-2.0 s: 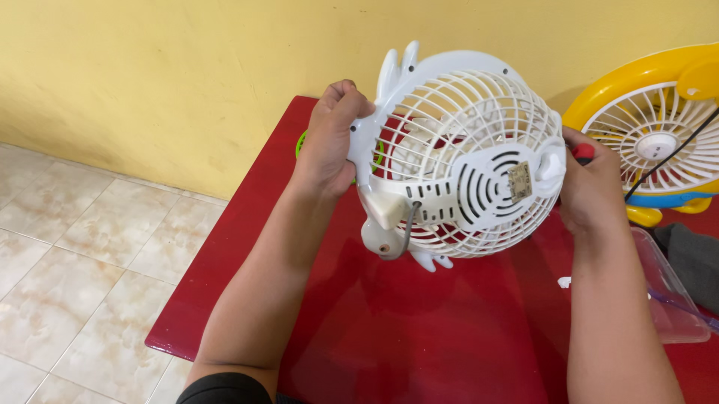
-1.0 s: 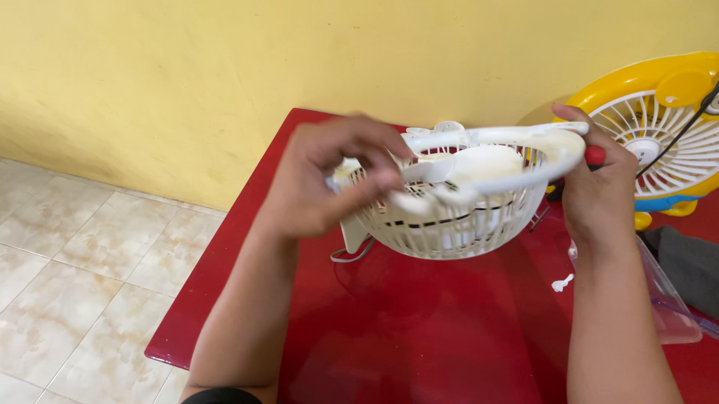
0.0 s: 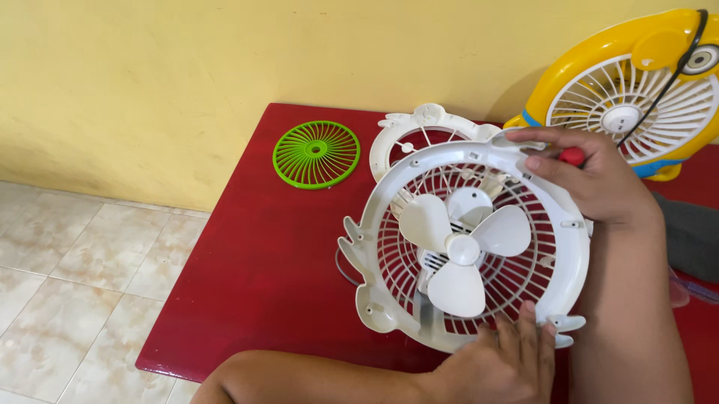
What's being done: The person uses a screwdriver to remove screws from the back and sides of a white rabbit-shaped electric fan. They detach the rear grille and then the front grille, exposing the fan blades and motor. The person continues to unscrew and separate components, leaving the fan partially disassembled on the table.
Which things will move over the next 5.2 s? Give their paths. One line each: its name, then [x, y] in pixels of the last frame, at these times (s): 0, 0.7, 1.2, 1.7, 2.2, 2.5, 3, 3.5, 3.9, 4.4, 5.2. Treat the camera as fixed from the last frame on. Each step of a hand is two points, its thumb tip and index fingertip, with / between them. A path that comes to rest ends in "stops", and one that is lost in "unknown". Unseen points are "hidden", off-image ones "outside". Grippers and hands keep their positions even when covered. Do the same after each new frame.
white rabbit-shaped fan body with blades: [467, 245] [478, 223] [465, 208] [461, 208] [463, 209] [468, 211] [466, 210] [441, 205] [435, 201] [428, 195] [436, 194]
red and black screwdriver: [571, 157] [580, 171] [624, 158] [513, 175] [513, 172] [512, 173] [481, 180] [456, 159] [446, 154] [464, 155] [466, 162]
left hand: [528, 351]/[540, 315] [453, 158]/[451, 113] [438, 149]/[423, 133] [435, 148]/[416, 136] [437, 150]/[417, 135] [434, 149]/[415, 136] [428, 147]/[408, 139] [411, 141]/[390, 126] [414, 138]/[392, 125] [409, 134]/[392, 117] [418, 143]/[401, 138]
right hand: [527, 165]/[512, 141] [523, 166]/[520, 129] outside/[669, 162] [560, 179]/[537, 186] [556, 180]/[529, 181] [555, 182]/[528, 181] [463, 194]/[470, 178] [463, 204]/[450, 174] [453, 193]/[453, 158] [476, 183]/[477, 155] [467, 178]/[474, 154]

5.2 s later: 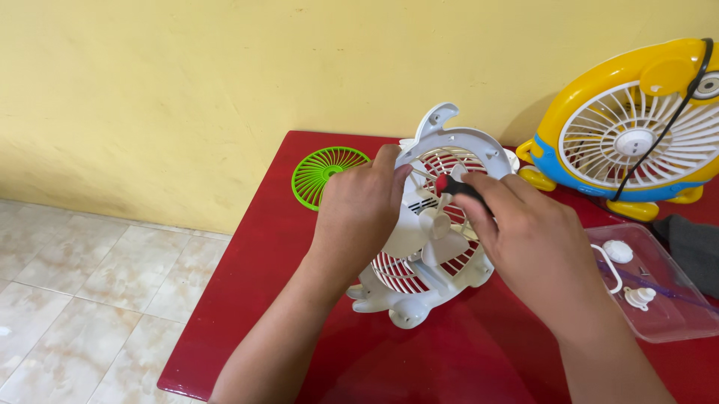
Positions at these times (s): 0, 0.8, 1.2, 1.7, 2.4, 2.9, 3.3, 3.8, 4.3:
right hand: [459, 205]/[466, 181] [476, 210]/[459, 179] [458, 210]/[475, 173] [472, 223]/[460, 197] [446, 226]/[463, 176] [473, 222]/[461, 193] [468, 216]/[464, 171] [464, 210]/[467, 175] [460, 211]/[465, 181]

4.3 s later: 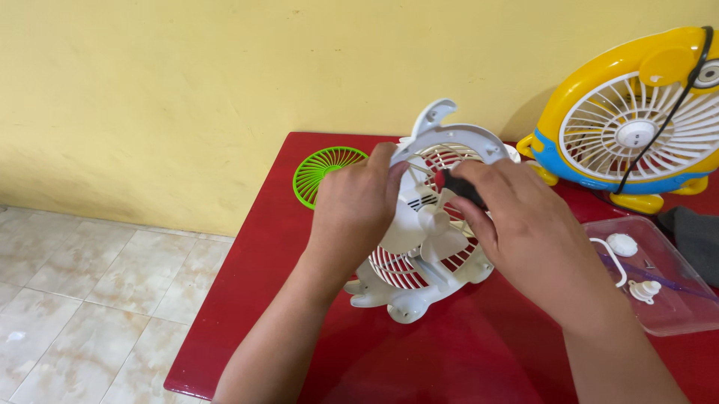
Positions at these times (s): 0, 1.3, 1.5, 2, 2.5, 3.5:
white rabbit-shaped fan body with blades: [426, 218] [426, 218] [425, 218] [425, 217] [426, 221] [458, 297]
red and black screwdriver: [458, 185] [460, 182] [463, 184] [461, 188] [459, 190] [446, 209]
left hand: [406, 165]/[391, 159] [402, 166]/[388, 157] [402, 166]/[388, 157] [402, 166]/[388, 160] [403, 163]/[396, 157] [412, 186]/[408, 180]
right hand: [459, 205]/[463, 174] [473, 189]/[472, 162] [464, 207]/[459, 169] [462, 212]/[460, 174] [453, 209]/[462, 171] [446, 214]/[438, 182]

